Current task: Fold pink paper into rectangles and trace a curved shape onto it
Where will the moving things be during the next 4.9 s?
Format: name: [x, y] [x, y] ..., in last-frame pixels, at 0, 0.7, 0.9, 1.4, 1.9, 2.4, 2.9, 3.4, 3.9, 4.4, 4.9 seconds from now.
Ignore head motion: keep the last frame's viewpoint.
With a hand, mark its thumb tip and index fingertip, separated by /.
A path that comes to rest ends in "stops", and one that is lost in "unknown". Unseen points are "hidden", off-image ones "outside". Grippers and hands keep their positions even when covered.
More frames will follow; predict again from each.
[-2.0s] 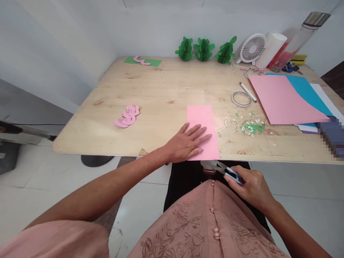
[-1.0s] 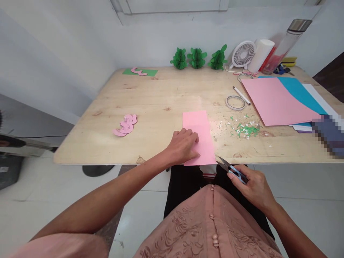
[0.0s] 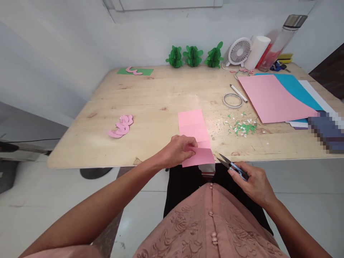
long creased pink paper strip: [196, 135] [196, 135] [196, 136] [195, 135] [194, 135] [194, 135] [194, 135] [194, 135] [196, 135] [195, 136] [189, 133]
blue-handled thread snips: [233, 167] [221, 172] [217, 172] [209, 173] [208, 172] [205, 171] [202, 171] [186, 192] [217, 180] [230, 165] [236, 151]
left hand: [193, 152]/[195, 154] [190, 155]/[195, 157] [194, 153]/[200, 140] [197, 153]/[206, 140] [198, 153]/[206, 140] [198, 153]/[205, 139] [198, 153]/[205, 139] [198, 153]/[206, 139] [196, 151]/[196, 141] [190, 163]/[197, 155] [178, 135]/[181, 140]
right hand: [230, 171]/[231, 172] [220, 176]/[222, 174] [215, 176]/[218, 174] [207, 177]/[209, 173] [206, 175]/[209, 173] [205, 174]/[210, 175] [201, 174]/[207, 175] [189, 189]/[198, 188] [215, 186]/[214, 181] [227, 169]/[225, 168] [235, 155]/[229, 157]

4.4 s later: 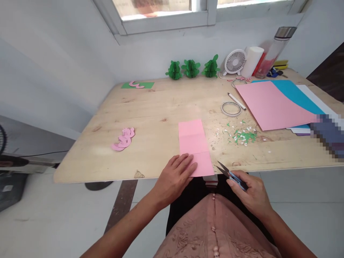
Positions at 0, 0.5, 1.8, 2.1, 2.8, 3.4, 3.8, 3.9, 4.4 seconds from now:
long creased pink paper strip: [195, 146] [187, 145] [196, 152] [198, 150] [201, 147] [204, 147] [205, 160] [206, 163] [214, 175]
small pink paper rectangle: hidden hidden [198, 125] [202, 124] [184, 130] [177, 133] stops
blue-handled thread snips: [232, 176] [236, 162] [221, 135] [222, 134] [224, 132] [233, 136] [240, 149] [237, 155] [227, 166]
left hand: [190, 175]/[197, 166] [176, 149]/[180, 153] [177, 131]/[185, 135] [176, 127]/[185, 133] [176, 123]/[177, 131] [194, 131]/[195, 134] [198, 141]/[195, 149] [199, 144]/[197, 153] [211, 155]/[208, 165]
right hand: [229, 181]/[227, 179] [235, 166]/[230, 168] [211, 139]/[214, 144] [213, 138]/[216, 143] [215, 136]/[218, 140] [220, 139]/[223, 144] [244, 146]/[227, 153] [241, 150]/[229, 162] [232, 164]/[241, 185]

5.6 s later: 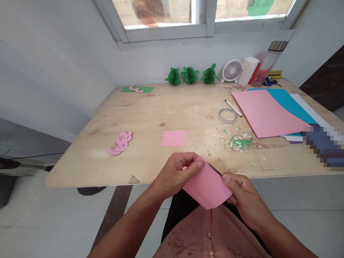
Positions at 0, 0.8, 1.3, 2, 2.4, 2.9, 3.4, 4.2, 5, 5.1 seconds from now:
long creased pink paper strip: [207, 185] [209, 185] [210, 185] [209, 186] [209, 184] [212, 187] [213, 189] [213, 192] [214, 192] [217, 191]
blue-handled thread snips: [218, 173] [220, 169] [220, 170] [217, 170] [217, 169] [221, 170] [220, 169] [219, 171] [221, 171] [228, 172]
left hand: [207, 162]/[203, 173] [209, 162]/[205, 173] [211, 162]/[206, 175] [210, 161]/[204, 175] [211, 160]/[204, 174] [214, 163]/[207, 176] [215, 163]/[208, 177] [216, 165]/[204, 180] [218, 168]/[208, 181] [218, 166]/[210, 180]
right hand: [222, 175]/[231, 195] [224, 173]/[231, 192] [223, 173]/[231, 193] [221, 173]/[226, 193] [221, 173]/[224, 192] [225, 173]/[233, 193] [225, 174]/[227, 193] [224, 174]/[223, 193] [225, 172]/[220, 189] [230, 171]/[224, 187]

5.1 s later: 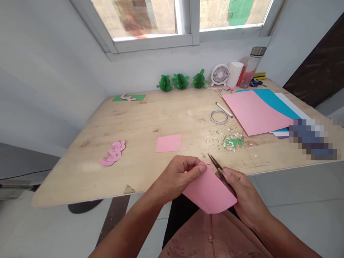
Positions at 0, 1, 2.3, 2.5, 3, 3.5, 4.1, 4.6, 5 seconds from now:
long creased pink paper strip: [209, 191] [190, 146] [187, 150] [188, 151] [189, 151] [187, 151] [180, 154] [166, 147] [182, 163]
small pink paper rectangle: [169, 143] [169, 143] [169, 143] [168, 143] [168, 144] [150, 147] stops
blue-handled thread snips: [220, 171] [215, 160] [211, 160] [214, 160] [214, 162] [211, 163] [222, 167] [207, 162] [208, 166]
left hand: [209, 166]/[203, 180] [181, 166]/[187, 164] [165, 163]/[171, 160] [164, 146]/[165, 139] [165, 142]/[162, 139] [142, 145]/[145, 139] [162, 174]/[167, 170] [145, 133]/[147, 130] [161, 175]/[171, 158]
right hand: [222, 170]/[218, 186] [209, 161]/[208, 161] [201, 164]/[202, 167] [203, 163]/[203, 166] [205, 165]/[202, 166] [201, 166]/[202, 170] [209, 171]/[207, 165] [195, 168]/[198, 174] [197, 170]/[206, 179]

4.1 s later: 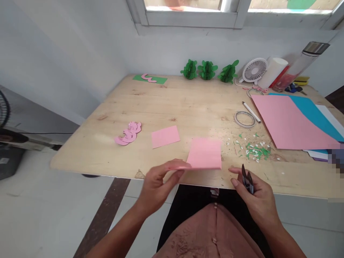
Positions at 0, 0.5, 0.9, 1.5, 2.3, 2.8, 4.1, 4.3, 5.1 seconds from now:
long creased pink paper strip: [205, 155] [192, 143] [202, 163] [203, 161] [202, 153] stops
blue-handled thread snips: [247, 180] [232, 170] [231, 174] [234, 178] [239, 185] [212, 188] [216, 192] [217, 192] [224, 177]
left hand: [182, 172]/[189, 169] [175, 124]/[176, 120] [178, 170]/[193, 156] [186, 183]/[195, 182] [188, 167]/[188, 147] [188, 167]/[194, 161] [187, 183]/[194, 168] [185, 182]/[192, 169] [188, 183]/[192, 167]
right hand: [231, 179]/[227, 171] [218, 174]/[218, 179] [219, 176]/[225, 186] unknown

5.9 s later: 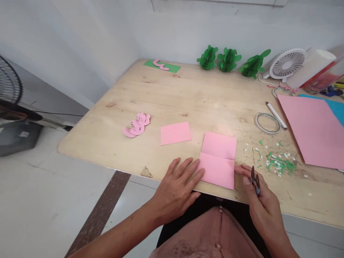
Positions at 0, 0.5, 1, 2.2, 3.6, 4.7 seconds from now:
blue-handled thread snips: [255, 181] [253, 167] [251, 168] [227, 214] [229, 216] [266, 212]
left hand: [198, 192]/[204, 173] [199, 194]/[205, 173] [198, 194]/[206, 173] [199, 198]/[206, 173] [184, 200]/[195, 179] [223, 172]/[223, 163]
right hand: [245, 180]/[237, 170] [243, 166]/[236, 159] [242, 167]/[234, 160] [233, 203]/[218, 187] [235, 209]/[228, 190] [262, 215]/[259, 197]

